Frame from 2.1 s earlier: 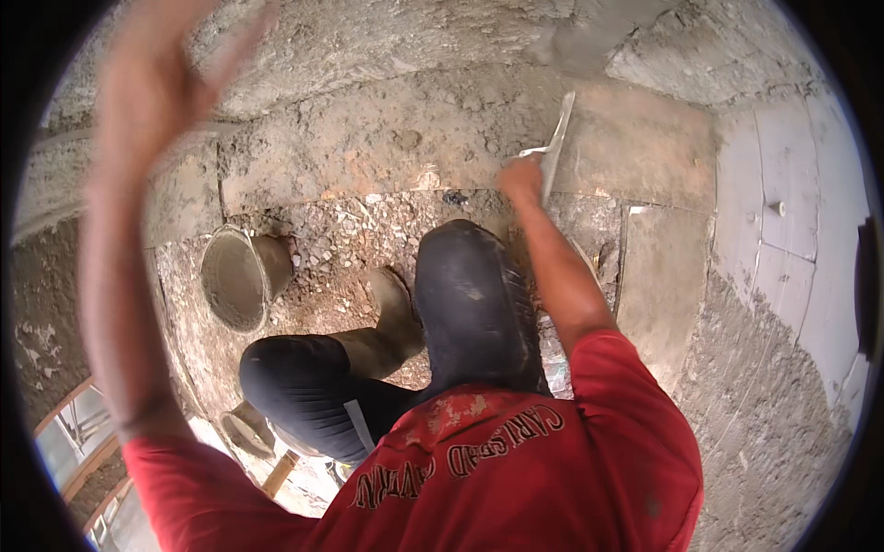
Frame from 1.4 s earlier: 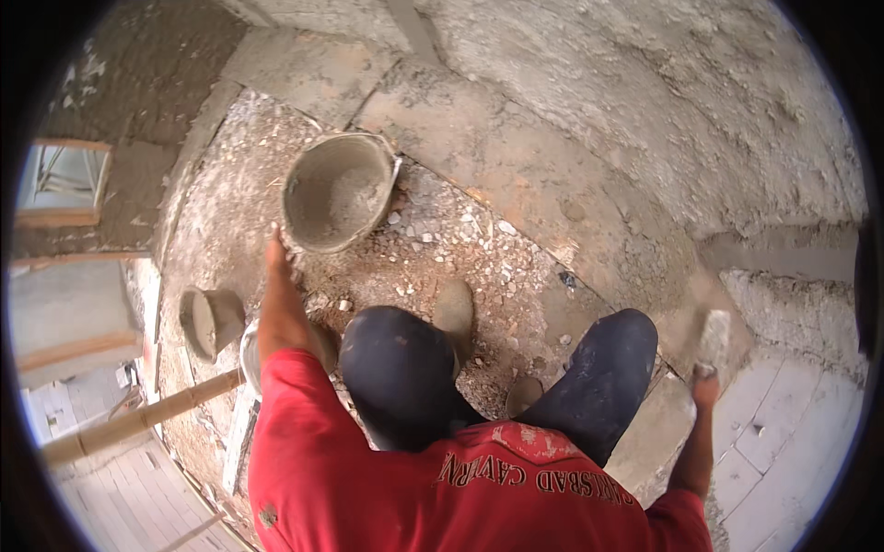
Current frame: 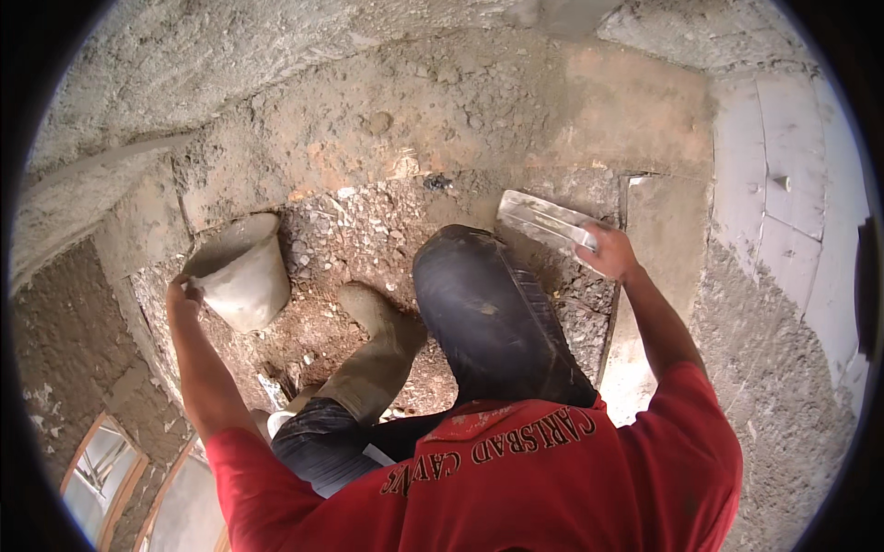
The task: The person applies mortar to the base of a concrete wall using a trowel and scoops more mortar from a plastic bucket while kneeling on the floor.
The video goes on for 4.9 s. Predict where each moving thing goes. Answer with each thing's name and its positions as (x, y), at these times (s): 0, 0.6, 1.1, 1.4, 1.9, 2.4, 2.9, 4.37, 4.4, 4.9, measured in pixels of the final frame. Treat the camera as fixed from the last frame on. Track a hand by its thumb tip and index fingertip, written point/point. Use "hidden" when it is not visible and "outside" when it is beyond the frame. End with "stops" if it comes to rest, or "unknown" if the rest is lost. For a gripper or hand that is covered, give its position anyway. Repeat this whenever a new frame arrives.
metal plastering trowel: (552, 225) (614, 146) (590, 121) (570, 133) (570, 119) (577, 155) (561, 189) (601, 73) (595, 70) (508, 43)
mortar-caked plastic bucket: (240, 272) (387, 240) (402, 248) (433, 245) (440, 242) (433, 240) (440, 251) (415, 245) (414, 245) (424, 240)
left hand: (185, 274)/(188, 276) (341, 276)/(346, 274) (353, 256)/(357, 281) (386, 244)/(374, 241) (378, 202)/(375, 205) (371, 208)/(364, 210) (370, 206)/(362, 207) (319, 216)/(324, 216) (320, 214)/(325, 215) (332, 207)/(331, 213)
right hand: (577, 248)/(582, 226) (612, 168)/(625, 164) (587, 137)/(603, 144) (552, 123)/(569, 127) (533, 122)/(549, 121) (553, 157)/(567, 158) (586, 205)/(589, 181) (588, 98)/(606, 92) (588, 93)/(605, 86) (501, 58)/(516, 57)

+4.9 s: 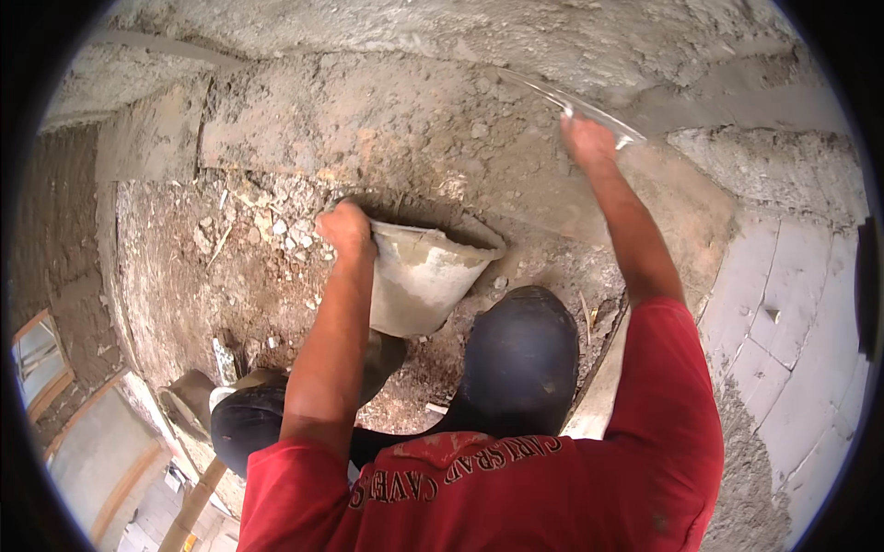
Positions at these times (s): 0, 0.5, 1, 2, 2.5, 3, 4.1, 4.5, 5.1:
metal plastering trowel: (573, 108) (502, 86) (624, 186) (525, 217) (479, 238) (487, 224) (559, 178) (447, 153) (480, 154)
mortar-caked plastic bucket: (425, 269) (422, 270) (425, 272) (392, 295) (378, 327) (380, 324) (228, 284) (235, 291) (232, 301)
left hand: (347, 205)/(341, 211) (335, 203)/(334, 212) (347, 201)/(336, 210) (319, 317)/(301, 289) (315, 361)/(299, 340) (328, 375)/(329, 364) (216, 331)/(229, 327) (194, 318)/(215, 333) (190, 325)/(215, 340)
right hand: (563, 119)/(574, 122) (484, 102)/(499, 104) (599, 191)/(602, 204) (541, 253)/(549, 232) (500, 249)/(513, 237) (500, 248)/(521, 236) (537, 191)/(550, 202) (413, 160)/(429, 172) (451, 160)/(457, 167)

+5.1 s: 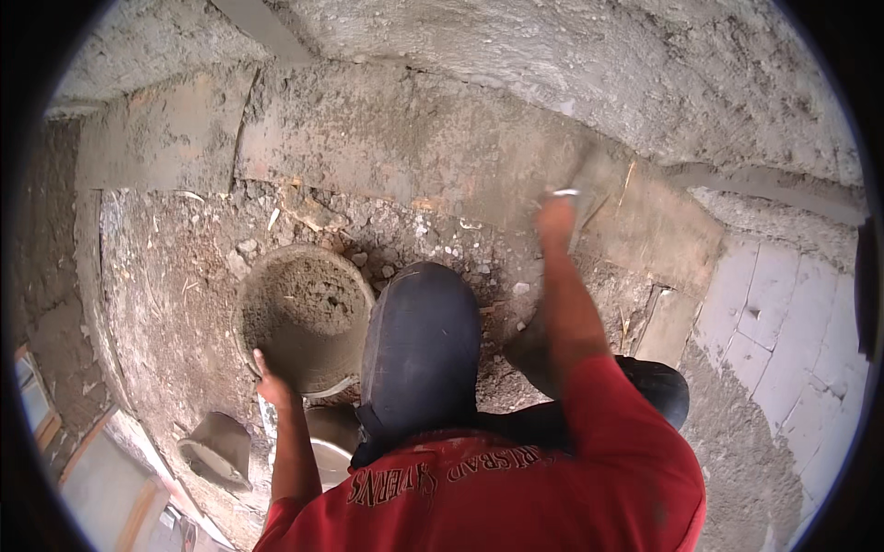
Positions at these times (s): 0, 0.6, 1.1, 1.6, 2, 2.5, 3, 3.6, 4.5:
metal plastering trowel: (573, 193) (524, 226) (536, 303) (439, 156) (518, 206) (405, 155) (334, 164) (295, 179) (372, 127)
left hand: (255, 350)/(278, 364) (264, 351)/(279, 365) (266, 345)/(287, 358) (271, 351)/(269, 348) (237, 361)/(236, 361) (244, 361)/(257, 384) (242, 361)/(252, 377) (251, 360)/(250, 378) (249, 367)/(237, 365)
right hand: (548, 194)/(547, 200) (497, 239)/(512, 239) (511, 303)/(515, 294) (418, 170)/(433, 184) (539, 212)/(538, 183) (413, 149)/(425, 131) (341, 158)/(356, 140) (299, 163)/(312, 147) (367, 112)/(390, 123)

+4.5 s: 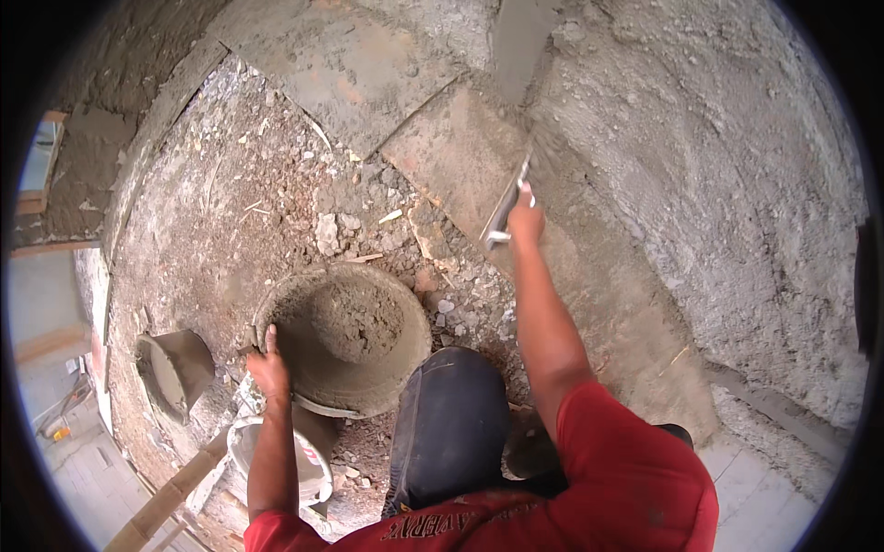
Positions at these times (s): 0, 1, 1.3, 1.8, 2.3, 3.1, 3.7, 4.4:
metal plastering trowel: (511, 197) (552, 261) (578, 212) (460, 233) (469, 184) (590, 272) (565, 260) (488, 175)
mortar-caked plastic bucket: (343, 338) (354, 326) (373, 285) (376, 271) (388, 290) (369, 306) (381, 294) (364, 308)
left hand: (264, 332)/(252, 321) (291, 344)/(294, 336) (305, 291)/(302, 282) (319, 238)/(314, 229) (313, 301)/(310, 305) (296, 322)/(300, 329) (307, 314)/(303, 309) (299, 336)/(300, 330)
right hand: (520, 184)/(524, 202) (565, 270)/(579, 262) (566, 193)/(584, 195) (471, 269)/(474, 259) (484, 179)/(493, 193) (605, 283)/(616, 275) (529, 272)/(539, 272) (499, 171)/(508, 180)

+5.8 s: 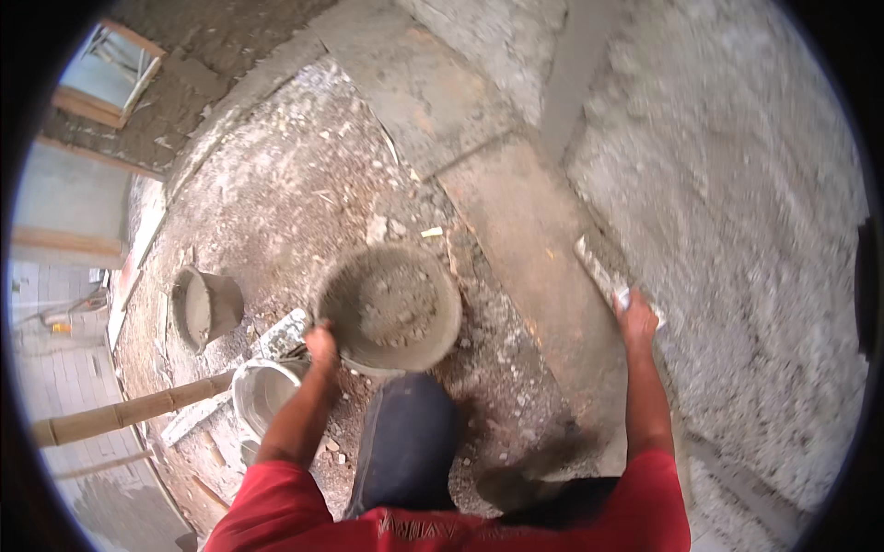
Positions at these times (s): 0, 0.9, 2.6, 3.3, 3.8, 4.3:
metal plastering trowel: (615, 280) outside (279, 151) (416, 205) (359, 67) (405, 115)
mortar-caked plastic bucket: (387, 310) (375, 337) (211, 186) (222, 166) (217, 175) (217, 175)
left hand: (329, 323)/(331, 326) (311, 315)/(335, 333) (187, 141)/(195, 159) (219, 125)/(229, 127) (191, 144)/(202, 152) (204, 113)/(216, 122)
right hand: (616, 296)/(631, 299) outside (235, 173)/(241, 175) (400, 195)/(392, 221) (342, 52)/(342, 61) (417, 110)/(410, 121)

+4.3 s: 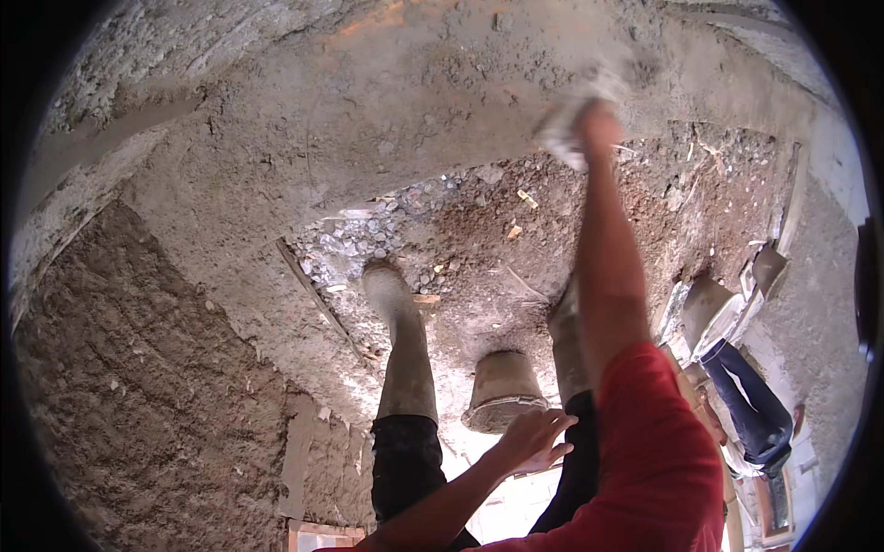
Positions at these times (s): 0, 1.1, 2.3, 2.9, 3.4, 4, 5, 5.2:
metal plastering trowel: (573, 121) (458, 86) (554, 127) (312, 154) (257, 182) (232, 179) (301, 154) (327, 197)
left hand: (570, 444)/(571, 420) (571, 429)/(574, 404) (582, 465)/(579, 452) (569, 468)/(569, 452) (552, 458)/(552, 438) (563, 446)/(567, 416) (345, 247)/(346, 250) (377, 405)/(389, 400)
right hand: (596, 107)/(583, 119) (468, 110)/(483, 112) (504, 121)/(522, 130) (284, 191)/(303, 184) (251, 230)/(263, 213) (235, 212)/(238, 193) (331, 151)/(318, 131) (321, 173)/(307, 156)

